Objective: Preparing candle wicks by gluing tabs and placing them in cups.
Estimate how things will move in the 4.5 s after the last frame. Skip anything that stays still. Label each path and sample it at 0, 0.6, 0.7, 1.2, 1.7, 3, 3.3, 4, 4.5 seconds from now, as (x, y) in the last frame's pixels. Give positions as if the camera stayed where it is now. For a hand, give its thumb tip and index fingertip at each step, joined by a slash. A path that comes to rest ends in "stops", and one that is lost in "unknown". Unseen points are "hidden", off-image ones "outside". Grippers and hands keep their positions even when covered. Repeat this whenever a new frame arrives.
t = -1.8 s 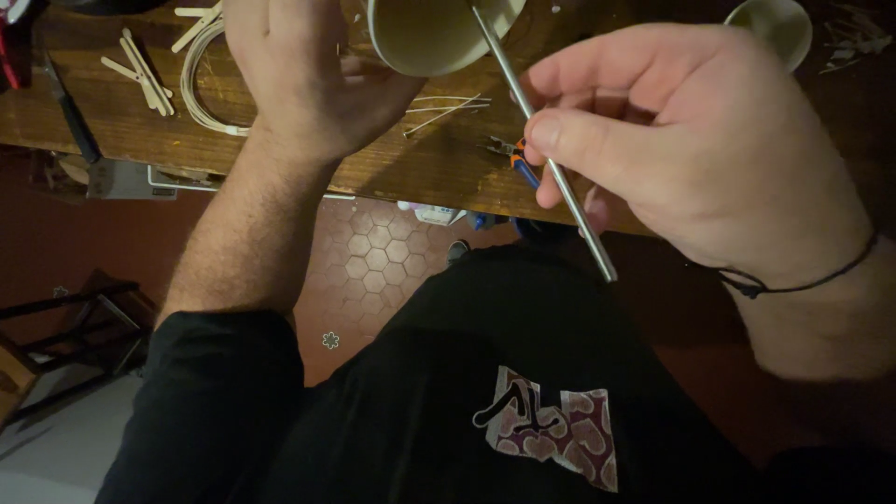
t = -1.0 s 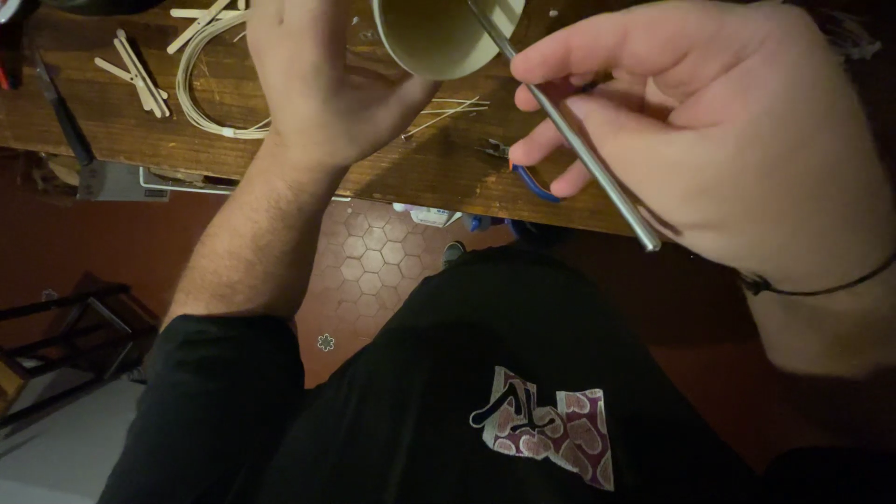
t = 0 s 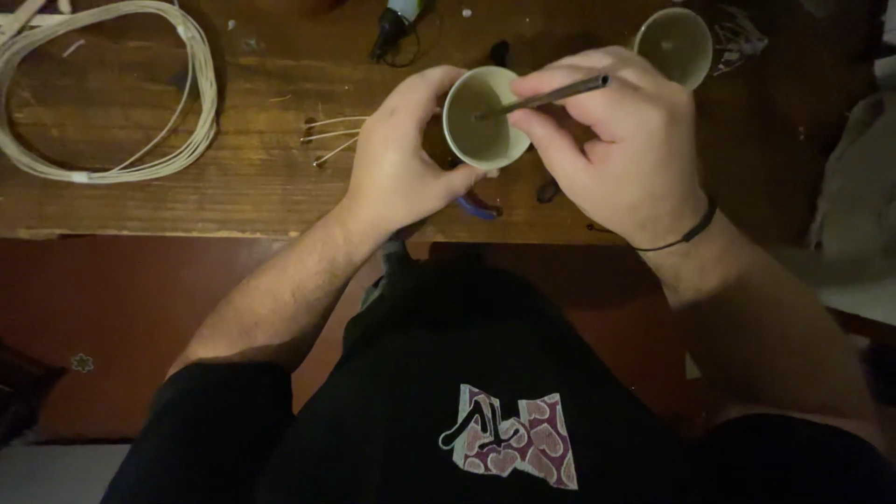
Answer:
paper cup: (486, 118) (486, 107) (486, 107) (486, 104) (484, 102) (492, 98) (484, 87) (475, 92) (475, 92)
metal straw: (543, 98) (547, 114) (548, 117) (546, 117) (546, 115) (741, 36) (725, 93) (701, 177) (675, 134)
left hand: (496, 164)/(472, 80) (494, 150)/(470, 69) (494, 152)/(471, 70) (496, 151)/(470, 68) (497, 149)/(470, 67) (503, 150)/(475, 58) (501, 142)/(467, 41) (450, 150)/(410, 80) (306, 218)/(285, 203)
right hand: (511, 103)/(519, 90) (503, 83)/(509, 80) (503, 83)/(508, 78) (505, 82)/(506, 79) (506, 84)/(506, 81) outside unknown

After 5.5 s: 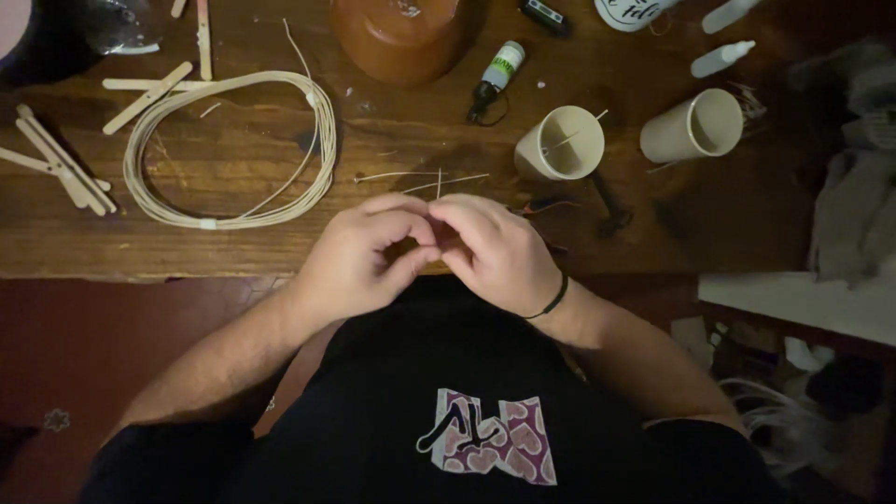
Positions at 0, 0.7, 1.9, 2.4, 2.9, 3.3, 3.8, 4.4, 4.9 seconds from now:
wick with metal tab: (438, 196) (416, 281) (429, 131) (449, 115) (446, 98) (448, 93) (443, 114) stops
glue bottle with green label and black nozzle: (497, 77) (497, 77) (503, 9) (479, 22) (474, 20) (470, 19) (472, 4) (464, 1) outside
left hand: (438, 253)/(431, 245) (407, 287)/(399, 279) (403, 157)/(395, 149) (426, 143)/(417, 135) (422, 122)/(412, 113) (422, 117)/(412, 105) (419, 109)/(415, 87) (415, 99)/(417, 84) (419, 99)/(421, 84)
right hand: (434, 237)/(428, 206) (454, 235)/(475, 214) (520, 9)/(519, 25) outside unknown

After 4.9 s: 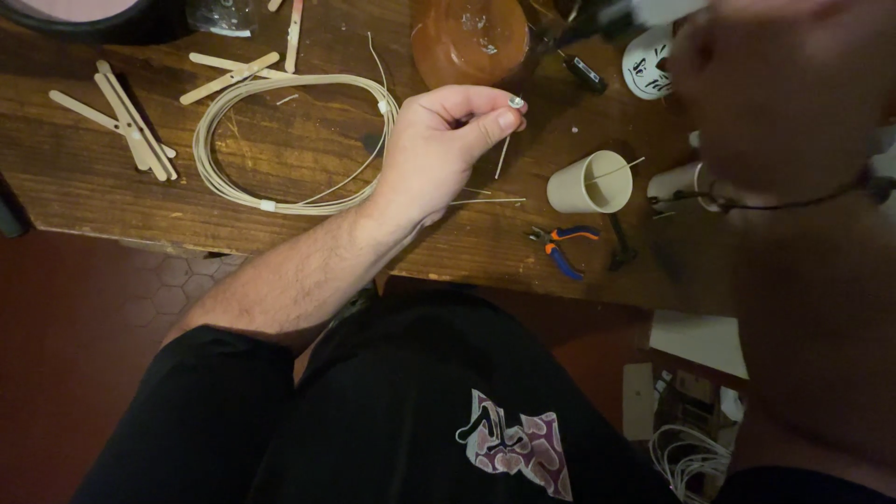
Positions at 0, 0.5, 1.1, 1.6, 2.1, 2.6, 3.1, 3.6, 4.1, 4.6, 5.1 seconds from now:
metal straw: hidden hidden hidden hidden hidden hidden (696, 209) (724, 263) (738, 328) (756, 339) (756, 342)
wick with metal tab: (508, 136) (510, 142) (508, 146) (467, 159) (327, 215) (471, 349) (680, 394) (762, 352) (825, 352) stops
glue bottle with green label and black nozzle: (647, 11) (624, 35) (605, 47) (656, 44) (491, 136) (506, 132) stops
left hand: (517, 115)/(518, 103) (521, 119)/(521, 106) (520, 124)/(518, 109) (476, 133)/(477, 121) (344, 216)/(333, 208) (485, 352)/(478, 347) (680, 401)/(676, 396) (772, 353)/(742, 345) (832, 356)/(823, 336) (835, 350)/(828, 334) (832, 345)/(824, 328)
right hand: (726, 22)/(758, 42) (656, 19)/(696, 70) (657, 16)/(721, 79) (680, 71)/(665, 34) (508, 155)/(508, 130) (539, 265)/(524, 242) (721, 229)/(713, 203) (733, 262)/(726, 255) (738, 327)/(739, 322) (751, 335)/(755, 335) (752, 340)/(754, 336)

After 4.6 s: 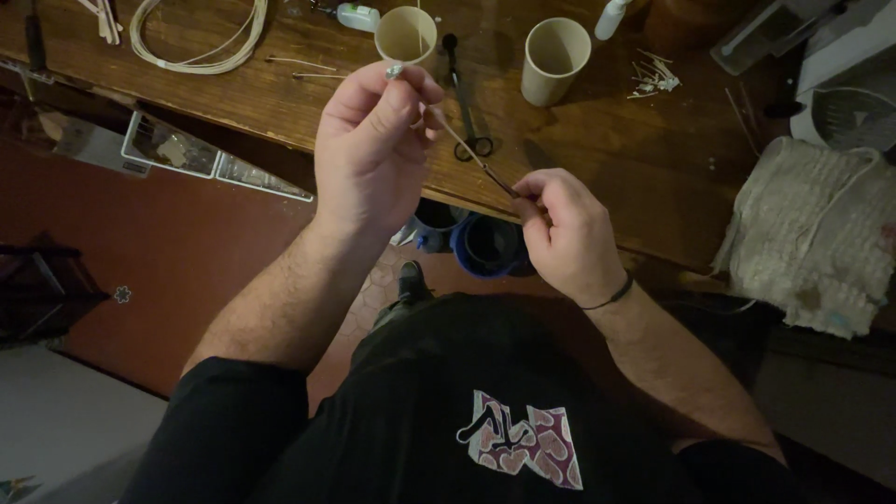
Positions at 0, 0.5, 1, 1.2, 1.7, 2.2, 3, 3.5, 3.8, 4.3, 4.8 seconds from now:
metal straw: (515, 195) (517, 199) (516, 200) (516, 198) (513, 198) (501, 194) (401, 104) (357, 78) (352, 82) (414, 109) (439, 108)
wick with metal tab: (438, 118) (445, 121) (446, 119) (447, 118) (447, 122) (450, 135) (359, 52) (329, 29) (331, 36) (407, 99) (430, 110)
left hand: (402, 91)/(413, 82) (412, 93)/(424, 83) (416, 93)/(426, 81) (416, 96)/(426, 83) (422, 104)/(430, 90) (458, 150)/(456, 144) (356, 60)/(357, 50) (321, 47)/(325, 31) (325, 49)/(328, 39) (365, 81)/(352, 23) (409, 85)/(408, 10)
right hand: (523, 197)/(521, 193) (526, 204)/(522, 196) (523, 201)/(522, 198) (522, 202)/(520, 197) (518, 200)/(516, 195) (506, 193)/(507, 187) (412, 115)/(412, 109) (369, 92)/(371, 84) (364, 97)/(365, 87) (427, 128)/(414, 134) (456, 126)/(440, 136)

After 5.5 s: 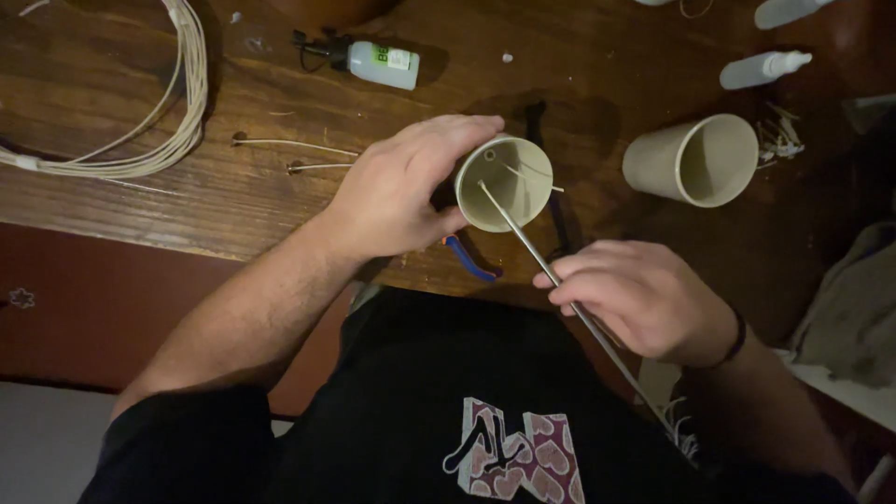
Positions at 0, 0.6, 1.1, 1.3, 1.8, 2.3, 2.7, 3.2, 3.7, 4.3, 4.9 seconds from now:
paper cup: (503, 183) (503, 186) (503, 183) (502, 182) (501, 179) (498, 178) (496, 175) (493, 174) stops
metal straw: (585, 318) (607, 307) (591, 279) (585, 273) (564, 265) (564, 220) (557, 203) (550, 202) (552, 203) (549, 205) (541, 207)
wick with metal tab: (525, 172) (523, 178) (520, 179) (519, 176) (510, 172) (506, 170) (508, 166) stops
wick with metal tab: (486, 189) (489, 188) (484, 189) (484, 187) (479, 183) (475, 181) (482, 176) stops
left hand: (482, 211)/(498, 128) (491, 207)/(491, 132) (496, 214)/(490, 130) (493, 214)/(492, 130) (496, 215)/(490, 129) (490, 214)/(489, 128) (490, 211)/(487, 123) stops
right hand: (564, 302)/(548, 296) (543, 262)/(527, 243) (523, 234)/(517, 226) (520, 228)/(513, 223) (505, 220)/(506, 201) (521, 213)/(527, 181) (527, 200)/(541, 178) (514, 191)/(533, 189) (515, 193)/(535, 191) (512, 193)/(530, 194) (506, 195)/(522, 199)

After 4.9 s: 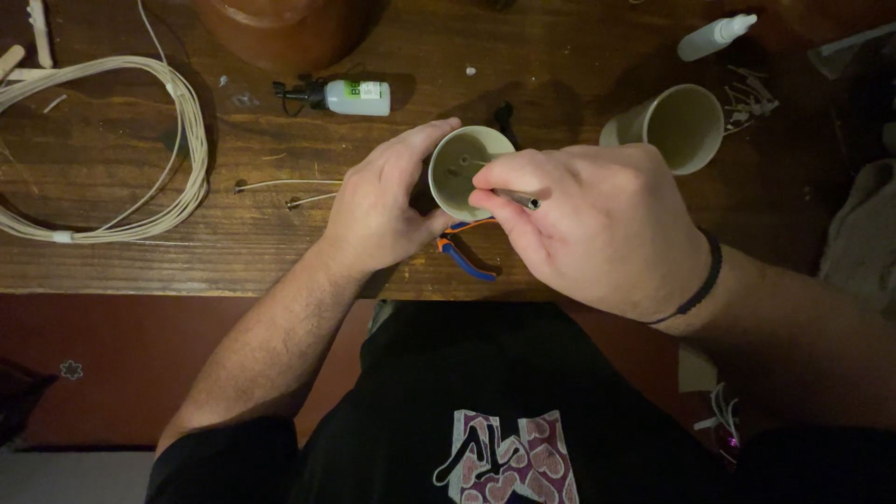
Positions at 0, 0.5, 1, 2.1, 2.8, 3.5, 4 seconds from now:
paper cup: (469, 172) (465, 169) (463, 154) stops
metal straw: (508, 195) (511, 168) hidden (499, 332) (639, 224) (638, 207) hidden
wick with metal tab: (476, 162) (465, 159) (485, 150) (495, 164) (495, 164) (495, 164) hidden
thin stick: hidden hidden hidden hidden (490, 330) (151, 201) outside
left hand: (473, 209)/(452, 127) (475, 207)/(453, 124) (473, 213)/(445, 109) (471, 341)/(473, 333) (479, 334)/(465, 330) (136, 243)/(132, 247) outside
right hand: (477, 189)/(492, 191) (474, 185)/(495, 149) (859, 194)/(859, 152) (509, 328)/(509, 321) (673, 259)/(689, 238) (576, 276)/(559, 282) (608, 274)/(592, 254)

